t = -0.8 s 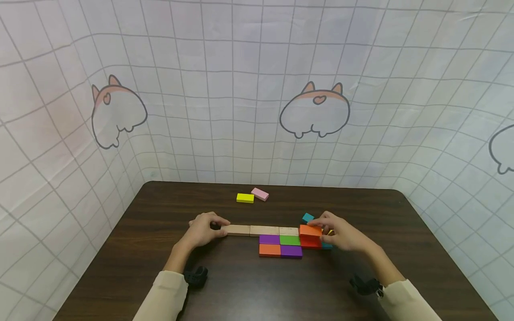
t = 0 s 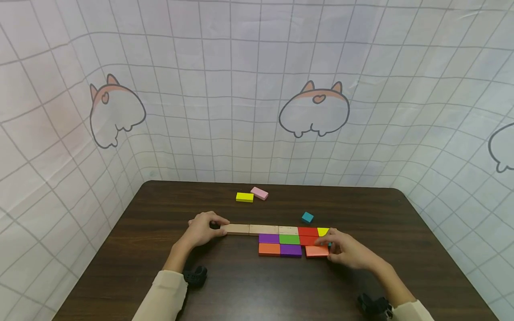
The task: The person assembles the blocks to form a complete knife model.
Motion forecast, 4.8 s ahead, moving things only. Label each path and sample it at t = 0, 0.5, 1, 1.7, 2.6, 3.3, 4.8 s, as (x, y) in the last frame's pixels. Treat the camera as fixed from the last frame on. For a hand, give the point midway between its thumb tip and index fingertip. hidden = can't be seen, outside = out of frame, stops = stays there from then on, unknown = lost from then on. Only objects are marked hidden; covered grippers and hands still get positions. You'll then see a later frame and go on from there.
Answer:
right hand: (318, 247) (317, 247) (316, 249) (315, 249) (309, 232) (272, 197) (264, 196)

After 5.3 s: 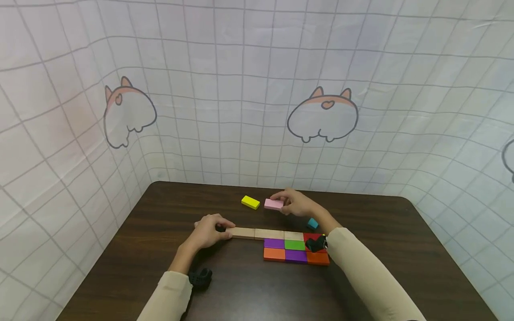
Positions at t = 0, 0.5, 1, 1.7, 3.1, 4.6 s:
pink rectangular block: (274, 204) (284, 218) (289, 241) (285, 263) (279, 265) (275, 265)
right hand: (275, 203) (283, 217) (289, 240) (285, 261) (282, 263) (279, 253)

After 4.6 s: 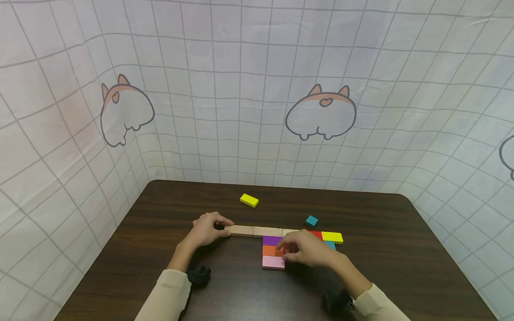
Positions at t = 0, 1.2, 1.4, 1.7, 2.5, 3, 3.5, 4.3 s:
yellow rectangular block: (249, 201) (249, 201) (249, 201) (250, 201) (254, 205) (259, 206) (272, 215) (300, 249)
right hand: (278, 250) (256, 200) (254, 199) (252, 199) (255, 203) (260, 204) (273, 213) (300, 245)

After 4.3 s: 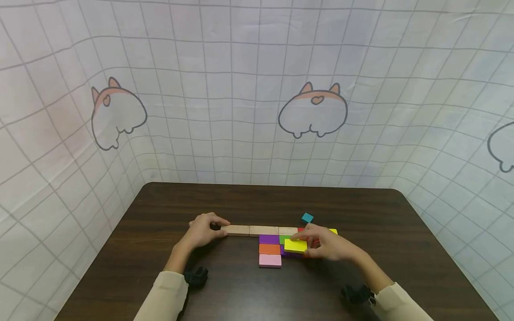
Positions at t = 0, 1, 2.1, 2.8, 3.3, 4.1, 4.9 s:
yellow rectangular block: (296, 246) (296, 261) stops
right hand: (295, 243) (296, 258) (295, 258) (294, 258) (298, 250) (305, 215) (304, 215)

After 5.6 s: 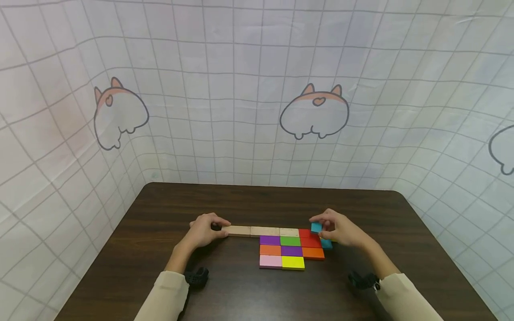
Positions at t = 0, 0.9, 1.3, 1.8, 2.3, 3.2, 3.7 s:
small teal square block: (316, 228) (323, 252) (318, 261) (315, 263) (313, 263) stops
right hand: (312, 225) (318, 249) (313, 257) (310, 260) stops

